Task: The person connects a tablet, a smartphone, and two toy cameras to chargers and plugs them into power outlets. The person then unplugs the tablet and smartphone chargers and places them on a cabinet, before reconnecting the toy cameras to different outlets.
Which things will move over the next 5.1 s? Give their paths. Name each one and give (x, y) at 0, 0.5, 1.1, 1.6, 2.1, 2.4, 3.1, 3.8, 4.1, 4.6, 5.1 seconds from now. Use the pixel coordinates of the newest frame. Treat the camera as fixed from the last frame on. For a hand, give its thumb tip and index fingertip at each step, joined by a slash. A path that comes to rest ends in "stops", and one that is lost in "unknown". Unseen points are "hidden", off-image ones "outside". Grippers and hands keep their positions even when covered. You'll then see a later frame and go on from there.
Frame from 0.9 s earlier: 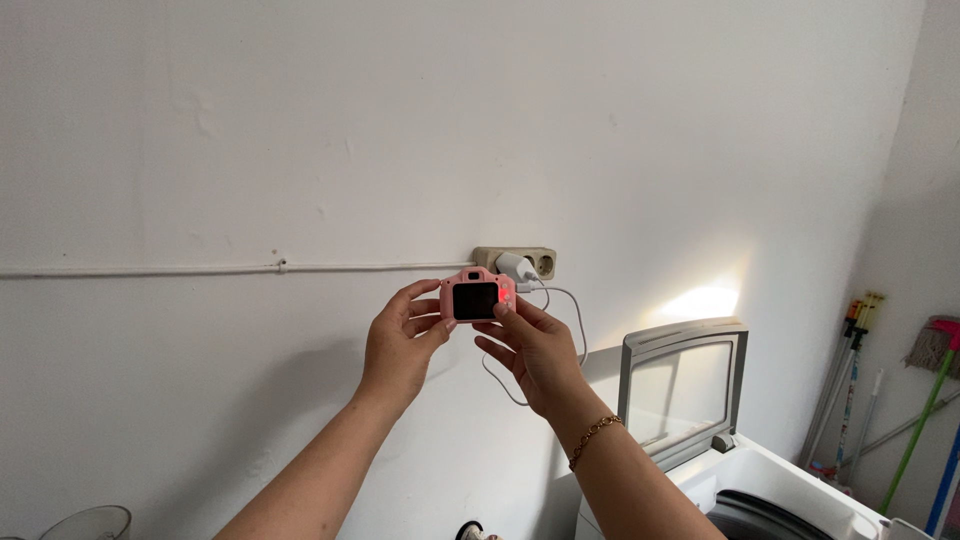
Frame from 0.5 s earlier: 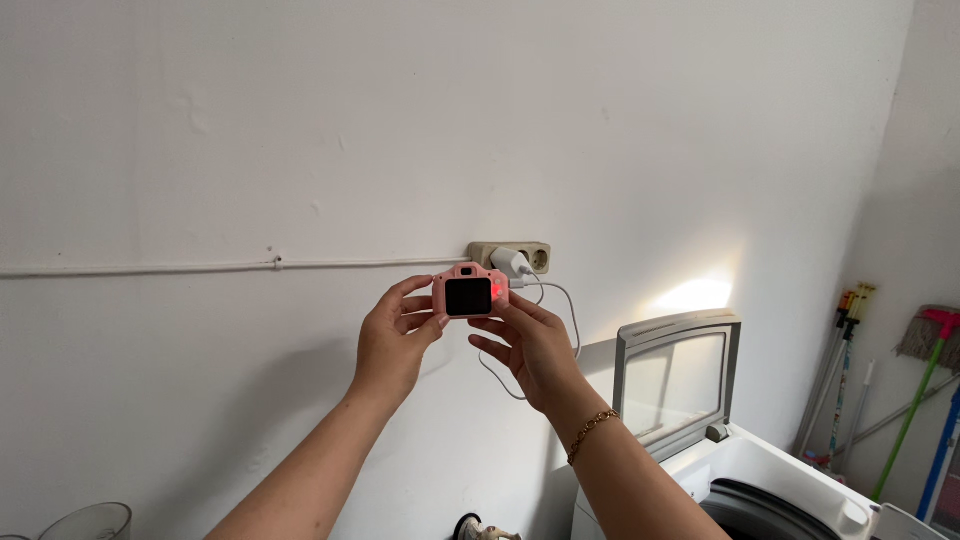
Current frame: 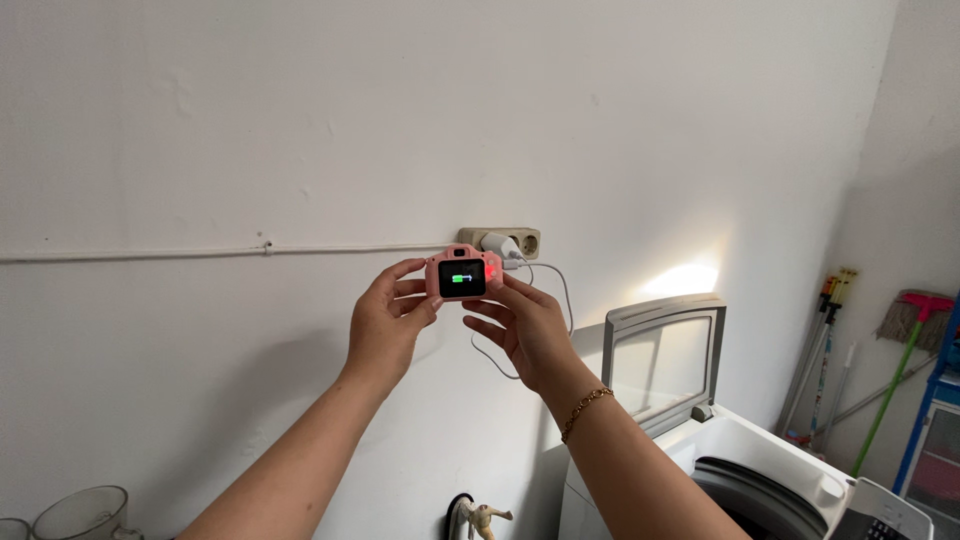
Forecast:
pink toy camera: (462, 274) (420, 290) (209, 503) outside stops
left hand: (435, 300)/(423, 266) (394, 320)/(379, 274) (190, 539)/(191, 483) outside/(181, 536) outside/(183, 538) outside outside outside outside outside outside/(944, 516)
right hand: (494, 281)/(479, 273) (453, 296)/(440, 289) (255, 496)/(257, 491) outside outside outside outside outside outside outside outside

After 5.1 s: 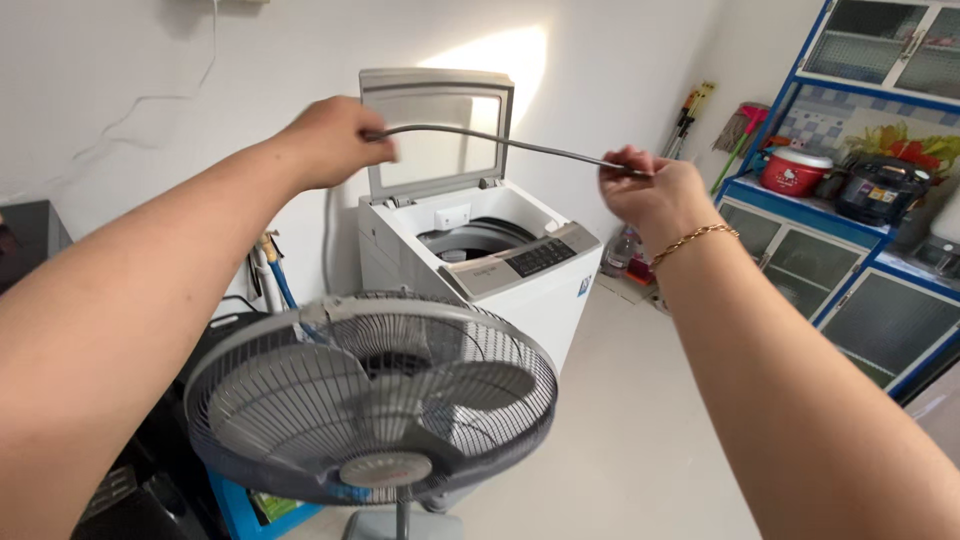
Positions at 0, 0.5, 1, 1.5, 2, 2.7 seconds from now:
grey fan power cord with plug: (578, 156) (750, 33) outside outside outside outside
left hand: (392, 147)/(386, 146) (256, 126)/(250, 148) (319, 189)/(331, 171) (202, 92)/(225, 87) outside outside
right hand: (649, 160)/(642, 149) (734, 58)/(704, 58) outside outside outside (281, 4)/(292, 19)

